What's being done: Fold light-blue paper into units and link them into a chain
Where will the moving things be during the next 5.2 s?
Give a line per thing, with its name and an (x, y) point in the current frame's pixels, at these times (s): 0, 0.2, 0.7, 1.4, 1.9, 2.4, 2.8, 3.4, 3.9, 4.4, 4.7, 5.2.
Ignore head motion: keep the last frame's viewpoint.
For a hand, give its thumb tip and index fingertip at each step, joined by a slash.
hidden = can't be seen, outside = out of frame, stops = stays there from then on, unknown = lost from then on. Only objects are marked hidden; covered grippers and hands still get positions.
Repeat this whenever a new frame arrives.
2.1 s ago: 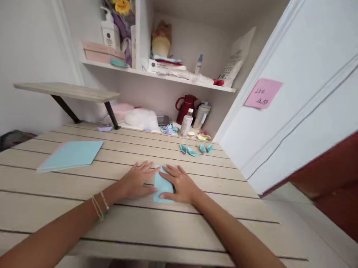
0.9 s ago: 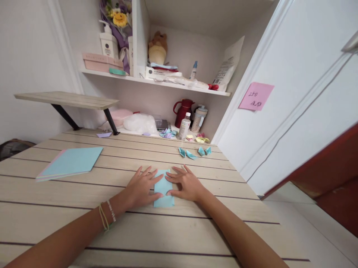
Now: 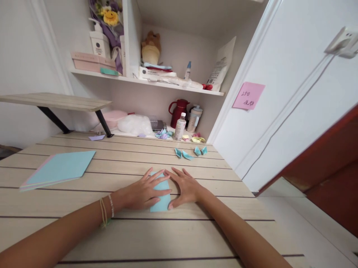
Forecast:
light-blue folded paper sheet: (161, 191) (161, 191) (162, 188) (162, 190) (163, 188) (161, 187) (160, 190) (155, 175) (157, 180) (156, 190) (155, 189) (157, 183)
left hand: (159, 201)/(172, 194) (159, 206)/(173, 201) (162, 219)/(177, 212) (162, 228)/(174, 202) (166, 232)/(180, 207) (166, 238)/(183, 211) (166, 219)/(177, 207) (152, 183)/(156, 178) (146, 171)/(147, 163) (154, 180)/(154, 177) (153, 180)/(153, 178) (151, 176)/(150, 173)
right hand: (173, 209)/(166, 171) (173, 209)/(165, 171) (173, 209)/(166, 172) (166, 190)/(166, 164) (162, 173)/(162, 161) (160, 175)/(163, 154) (161, 174)/(167, 156) (160, 186)/(157, 177) (165, 173)/(167, 177) (162, 180)/(164, 183) (162, 180)/(164, 180) (163, 175)/(163, 171)

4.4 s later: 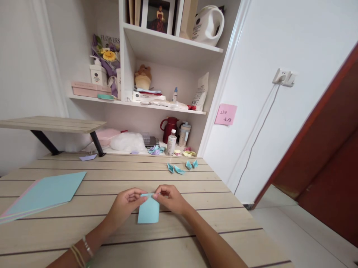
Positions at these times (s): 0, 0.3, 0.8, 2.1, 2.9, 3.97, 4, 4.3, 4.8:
light-blue folded paper sheet: (149, 208) (148, 207) (150, 200) (154, 202) (154, 211) (149, 211) (149, 211) (148, 206) (150, 203)
left hand: (147, 198)/(147, 195) (146, 197)/(147, 196) (144, 193)/(143, 191) (147, 196)/(146, 200) (148, 201)/(149, 202) (148, 197)/(147, 203) (148, 197)/(147, 203) (145, 193)/(144, 199) (145, 192)/(143, 197)
right hand: (155, 197)/(157, 200) (155, 197)/(157, 197) (155, 192)/(156, 188) (157, 186)/(158, 189) (154, 194)/(155, 197) (152, 198)/(153, 200) (152, 197)/(154, 200) (154, 192)/(154, 197) (156, 189)/(158, 197)

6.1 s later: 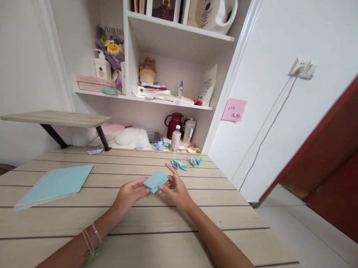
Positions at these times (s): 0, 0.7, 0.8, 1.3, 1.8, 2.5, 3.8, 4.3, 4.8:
light-blue folded paper sheet: (156, 181) (148, 181) (150, 179) (153, 180) (153, 181) (157, 183) (159, 187) (156, 181) (156, 182)
left hand: (149, 190)/(149, 179) (146, 184)/(148, 180) (147, 186)/(150, 181) (154, 195)/(154, 190) (152, 191)/(152, 186) (150, 188)/(150, 189) (149, 189)/(149, 188) (149, 189)/(148, 190) (150, 190)/(150, 192)
right hand: (160, 188)/(167, 165) (155, 202)/(153, 190) (156, 198)/(156, 189) (161, 184)/(165, 173) (158, 186)/(160, 187) (159, 187)/(159, 182) (161, 189)/(162, 185) (167, 178)/(161, 182) (158, 193)/(158, 186)

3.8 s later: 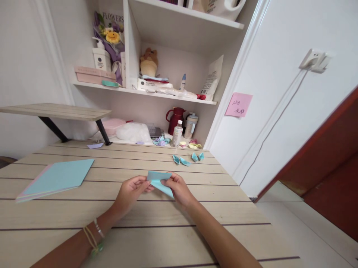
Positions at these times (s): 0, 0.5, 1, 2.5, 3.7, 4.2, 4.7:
left hand: (150, 183)/(151, 183) (150, 184)/(150, 185) (151, 184)/(151, 187) (153, 185)/(153, 185) (154, 187)/(154, 189) (155, 188)/(153, 187) (152, 183)/(150, 180)
right hand: (163, 183)/(164, 180) (169, 173)/(162, 177) (159, 187)/(160, 181) (156, 187)/(165, 170) (169, 173)/(167, 184) (161, 185)/(161, 182) (163, 181)/(162, 179)

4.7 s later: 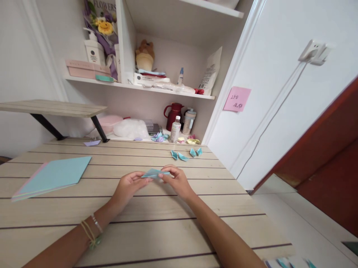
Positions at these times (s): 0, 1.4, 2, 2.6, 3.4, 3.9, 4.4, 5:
left hand: (150, 179)/(148, 176) (152, 185)/(152, 178) (153, 183)/(154, 185) (152, 183)/(151, 187) (144, 175)/(143, 175) (138, 172)/(149, 171) (149, 181)/(147, 169) (150, 181)/(151, 177)
right hand: (161, 177)/(160, 174) (160, 178)/(165, 181) (155, 182)/(162, 166) (167, 170)/(168, 164) (153, 186)/(153, 179) (155, 188)/(157, 178) (158, 179)/(157, 181) (153, 184)/(153, 178)

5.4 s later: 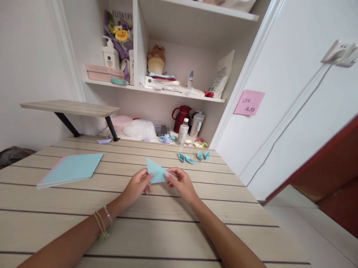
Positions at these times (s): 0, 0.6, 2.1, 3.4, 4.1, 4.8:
light-blue folded paper sheet: (157, 172) (159, 176) (162, 184) (158, 193) (160, 197) (161, 180)
left hand: (156, 176)/(156, 176) (156, 178)/(156, 178) (156, 180)/(155, 188) (156, 183)/(156, 178) (160, 189)/(157, 189) (158, 188)/(160, 175)
right hand: (167, 176)/(167, 175) (168, 177)/(164, 177) (165, 191)/(162, 176) (168, 189)/(160, 182) (162, 184)/(162, 186) (169, 189)/(165, 176)

